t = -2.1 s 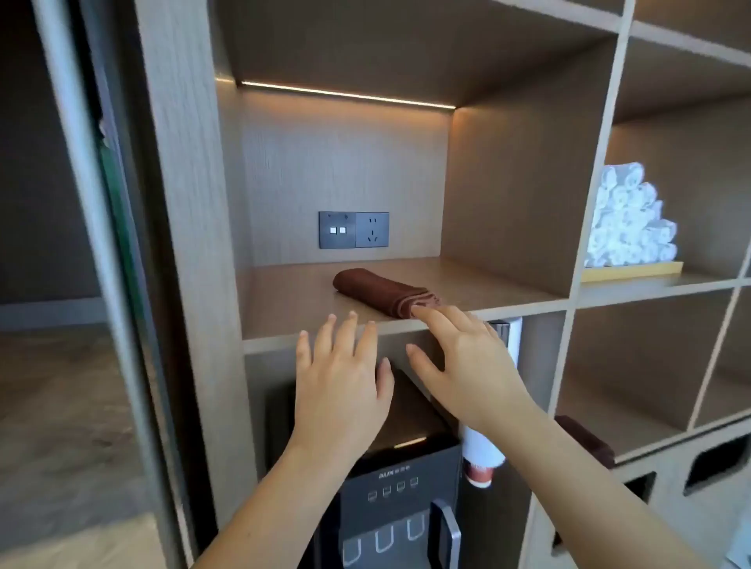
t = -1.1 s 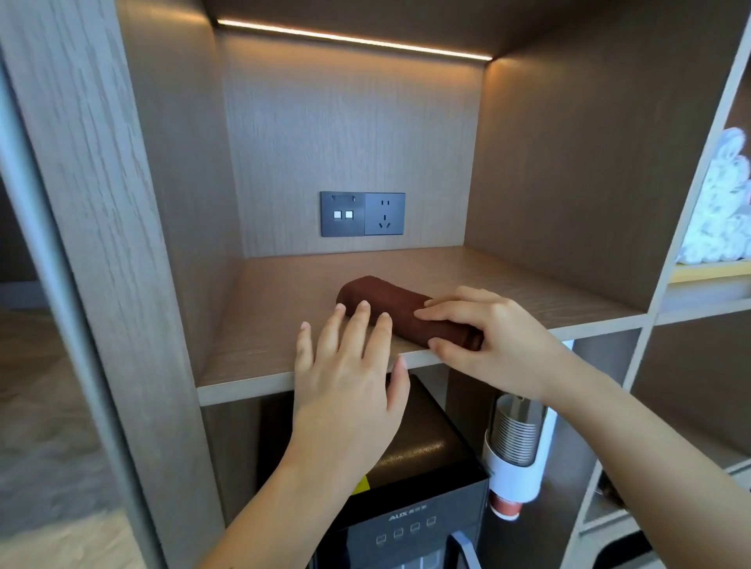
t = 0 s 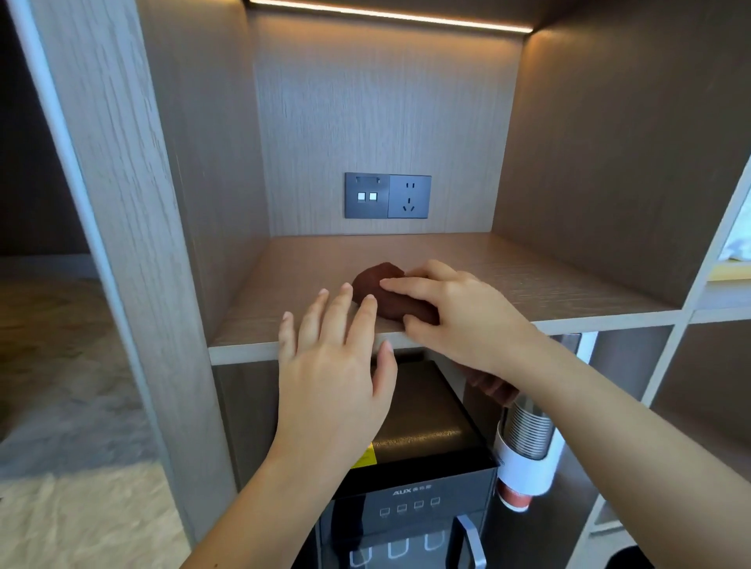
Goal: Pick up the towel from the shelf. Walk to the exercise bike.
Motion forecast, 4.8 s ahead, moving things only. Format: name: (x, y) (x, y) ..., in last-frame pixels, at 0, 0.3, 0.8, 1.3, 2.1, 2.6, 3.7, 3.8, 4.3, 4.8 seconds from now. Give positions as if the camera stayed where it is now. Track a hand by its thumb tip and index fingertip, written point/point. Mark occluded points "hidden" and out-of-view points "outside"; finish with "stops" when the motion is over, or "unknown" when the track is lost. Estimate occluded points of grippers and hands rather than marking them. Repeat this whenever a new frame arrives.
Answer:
brown rolled towel: (429, 328) (419, 337) (282, 446) hidden hidden hidden hidden hidden hidden hidden
left hand: (382, 341)/(365, 305) (375, 352)/(357, 311) (207, 499)/(183, 426) unknown
right hand: (398, 308)/(374, 270) (399, 326)/(377, 288) (259, 446)/(236, 379) unknown

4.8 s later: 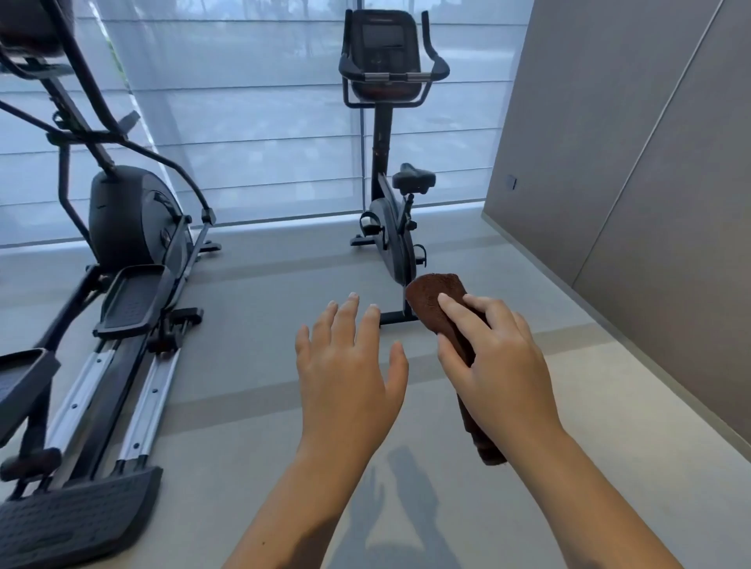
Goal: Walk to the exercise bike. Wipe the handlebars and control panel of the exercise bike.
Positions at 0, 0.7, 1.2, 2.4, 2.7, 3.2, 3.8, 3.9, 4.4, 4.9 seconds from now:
brown rolled towel: (464, 357) (385, 176) (344, 144) (357, 89) (352, 72) stops
left hand: (392, 348)/(372, 317) (356, 178)/(346, 164) (324, 137)/(319, 131) (342, 91)/(340, 83) (339, 70)/(339, 66) (342, 65)/(344, 64) (342, 67)/(344, 65) (342, 68)/(344, 65) (342, 68)/(349, 62) (340, 62)/(352, 61)
right hand: (440, 338)/(443, 296) (375, 167)/(377, 151) (337, 141)/(339, 129) (354, 84)/(356, 76) (350, 67)/(352, 59) (347, 66)/(349, 54) (350, 64)/(348, 53) (352, 67)/(350, 56) (352, 61)/(356, 55) (354, 59)/(357, 55)

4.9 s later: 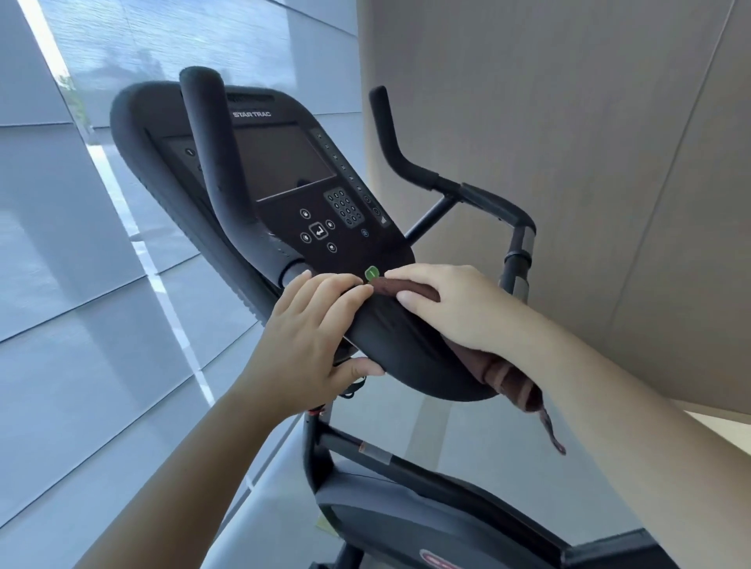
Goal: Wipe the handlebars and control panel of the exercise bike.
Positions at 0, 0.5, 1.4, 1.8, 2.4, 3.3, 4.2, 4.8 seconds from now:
brown rolled towel: (465, 336) (462, 353) (425, 367) (388, 343) (462, 373) (468, 372) (352, 313) (284, 288)
left hand: (397, 347)/(362, 292) (361, 330)/(343, 280) (333, 320)/(338, 282) (349, 323)/(345, 286) (353, 320)/(349, 286) (352, 322)/(347, 286) (283, 278)/(289, 242) (232, 243)/(244, 212)
right hand: (398, 288)/(378, 263) (419, 303)/(403, 264) (405, 323)/(406, 283) (361, 289)/(364, 252) (442, 316)/(443, 282) (435, 328)/(427, 284) (312, 251)/(306, 244) (240, 263)/(278, 210)

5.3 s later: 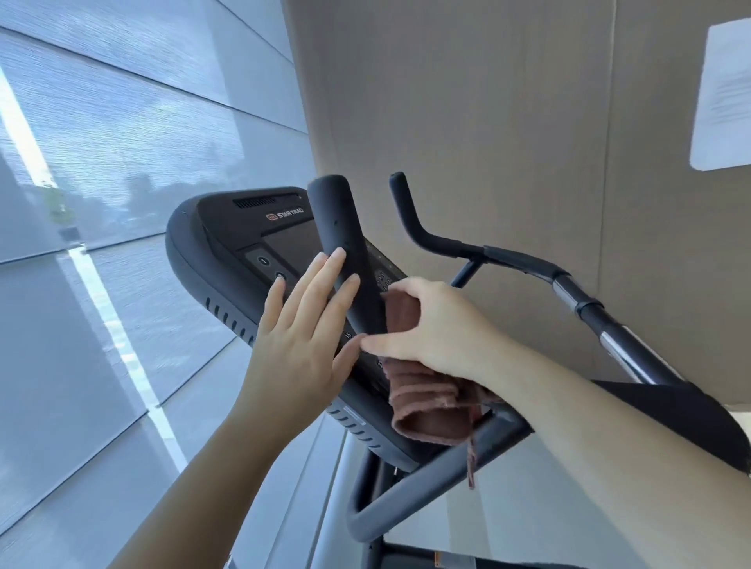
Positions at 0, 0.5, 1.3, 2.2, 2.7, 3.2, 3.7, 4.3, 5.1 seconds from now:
brown rolled towel: (425, 370) (457, 380) (399, 352) (368, 286) (373, 273) (361, 256) (349, 280) (353, 283) (431, 389)
left hand: (359, 328)/(347, 280) (357, 329)/(344, 281) (315, 286)/(324, 245) (304, 270)/(317, 228) (322, 273)/(321, 218) (322, 281)/(316, 222) (309, 336)/(305, 305) (307, 338)/(304, 305) (340, 321)/(339, 274)
right hand: (358, 341)/(375, 292) (384, 358)/(385, 298) (346, 333)/(368, 254) (334, 287)/(361, 200) (349, 289)/(347, 205) (332, 233)/(335, 154) (318, 254)/(323, 192) (328, 253)/(331, 194) (404, 363)/(386, 312)

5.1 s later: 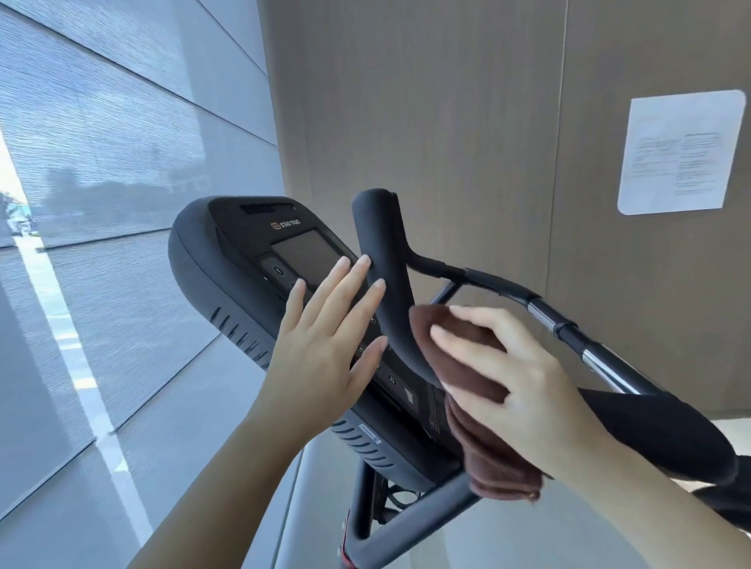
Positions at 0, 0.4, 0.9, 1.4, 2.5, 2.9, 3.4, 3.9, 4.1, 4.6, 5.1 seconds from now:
brown rolled towel: (479, 399) (436, 316) (443, 332) (385, 326) (382, 345) (385, 351) (418, 399) (496, 415) (491, 403) (533, 414) (435, 389)
left hand: (380, 332)/(375, 284) (358, 302)/(363, 261) (350, 301)/(365, 261) (305, 298)/(326, 267) (300, 324)/(313, 299) (296, 325)/(299, 320) (322, 343)/(333, 320) (399, 358)/(399, 321) (417, 363)/(408, 330) (436, 375)/(421, 342) (384, 350)/(404, 324)
right hand: (445, 375)/(432, 323) (404, 280)/(408, 222) (405, 294)/(407, 235) (371, 291)/(384, 241) (375, 331)/(370, 301) (382, 335)/(372, 301) (409, 365)/(398, 324) (468, 383)/(452, 347) (444, 357)/(431, 324) (476, 353)/(462, 325) (435, 334)/(448, 300)

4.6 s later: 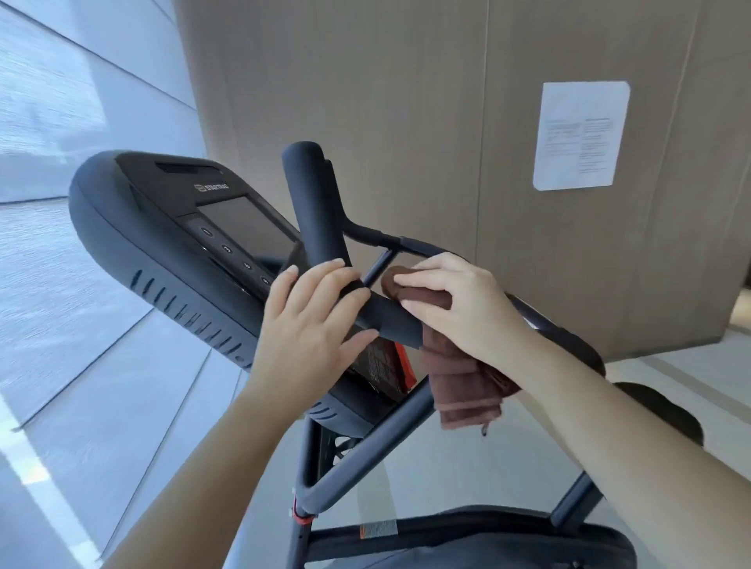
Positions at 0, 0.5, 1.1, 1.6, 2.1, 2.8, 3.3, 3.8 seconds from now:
brown rolled towel: (453, 348) (367, 333) (381, 325) (365, 325) (469, 354) (465, 349) (497, 360) (454, 358)
left hand: (369, 323)/(355, 295) (319, 303)/(338, 278) (304, 292)/(336, 268) (294, 291)/(331, 260) (307, 301)/(336, 280) (367, 306)/(356, 282) (415, 330)/(406, 301) (406, 332)/(406, 300)
right hand: (405, 301)/(391, 277) (366, 283)/(377, 251) (364, 334)/(382, 276) (340, 326)/(372, 260) (446, 331)/(465, 263) (415, 328)/(391, 286) (446, 337)/(426, 301) (415, 342)/(420, 288)

